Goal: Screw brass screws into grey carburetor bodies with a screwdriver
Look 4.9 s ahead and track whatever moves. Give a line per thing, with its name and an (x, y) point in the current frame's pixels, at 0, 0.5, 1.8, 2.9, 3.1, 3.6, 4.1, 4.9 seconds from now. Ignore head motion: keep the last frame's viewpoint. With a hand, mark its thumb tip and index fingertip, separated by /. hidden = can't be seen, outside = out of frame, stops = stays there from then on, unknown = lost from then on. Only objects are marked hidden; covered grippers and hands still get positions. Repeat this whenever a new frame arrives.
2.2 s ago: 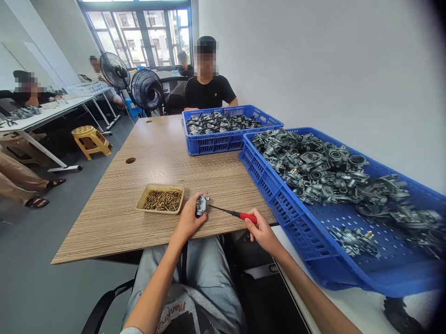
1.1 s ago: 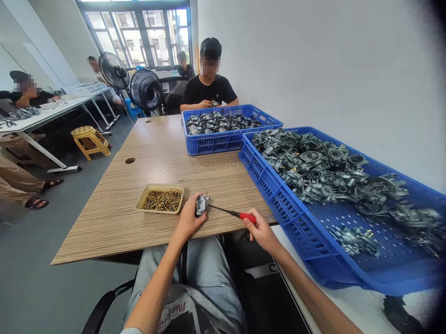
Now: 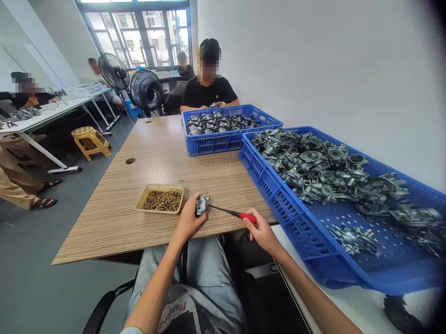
grey carburetor body: (201, 205) (201, 205) (201, 205) (201, 205) (201, 205) (197, 203) (198, 198) (212, 199)
left hand: (204, 212)/(202, 194) (204, 212)/(202, 194) (204, 212)/(202, 194) (204, 212)/(201, 194) (204, 213)/(201, 194) (204, 209)/(198, 193) (200, 194)/(193, 193) (218, 202)/(204, 192)
right hand: (243, 217)/(246, 221) (243, 217)/(246, 222) (243, 218)/(246, 221) (243, 217)/(246, 222) (243, 217)/(246, 222) (251, 211)/(253, 219) (250, 212)/(252, 220) (241, 220)/(240, 225)

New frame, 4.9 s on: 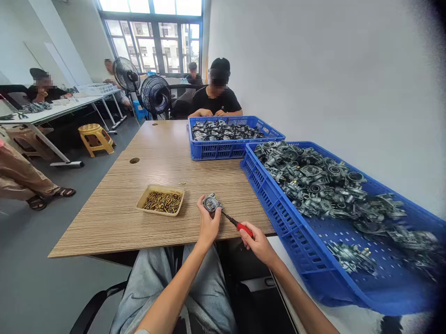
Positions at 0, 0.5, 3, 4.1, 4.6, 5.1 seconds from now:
red-handled screwdriver: (236, 224) (239, 223) hidden hidden (349, 246) (291, 226)
grey carburetor body: (212, 204) (227, 209) hidden hidden hidden hidden
left hand: (219, 207)/(205, 197) (234, 214)/(221, 202) (210, 223)/(211, 221) (208, 222)/(210, 223) stops

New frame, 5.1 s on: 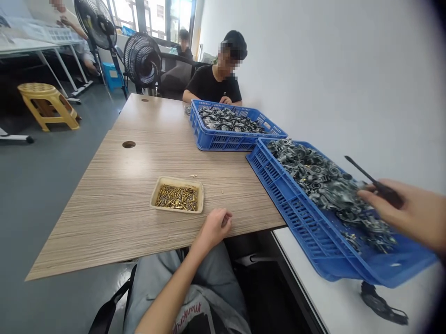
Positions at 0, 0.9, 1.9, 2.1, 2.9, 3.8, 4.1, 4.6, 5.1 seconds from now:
red-handled screwdriver: (308, 221) (237, 197) (236, 189) (229, 189) (234, 188) (235, 206) (236, 206) (235, 207) (246, 209)
left hand: (229, 220)/(232, 219) (227, 216)/(224, 200) (224, 211)/(221, 194) (223, 210)/(223, 197) (224, 210)/(223, 198) (224, 210)/(221, 194) stops

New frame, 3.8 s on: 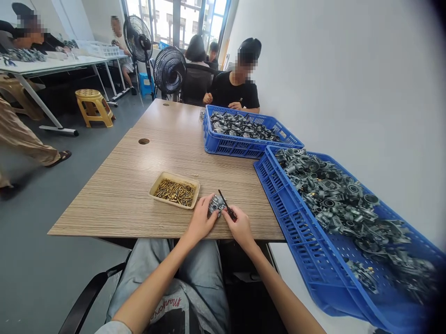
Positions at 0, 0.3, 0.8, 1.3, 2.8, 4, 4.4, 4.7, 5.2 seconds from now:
red-handled screwdriver: (229, 209) (229, 208) (229, 209) (240, 213) (250, 226) (248, 228) (247, 227) stops
right hand: (223, 210)/(223, 213) (222, 211)/(222, 213) (223, 212)/(222, 212) (235, 217)/(237, 214) (258, 228)/(249, 229) (253, 232)/(245, 227) (252, 233)/(248, 227) (254, 232)/(254, 231) (256, 231)/(256, 228)

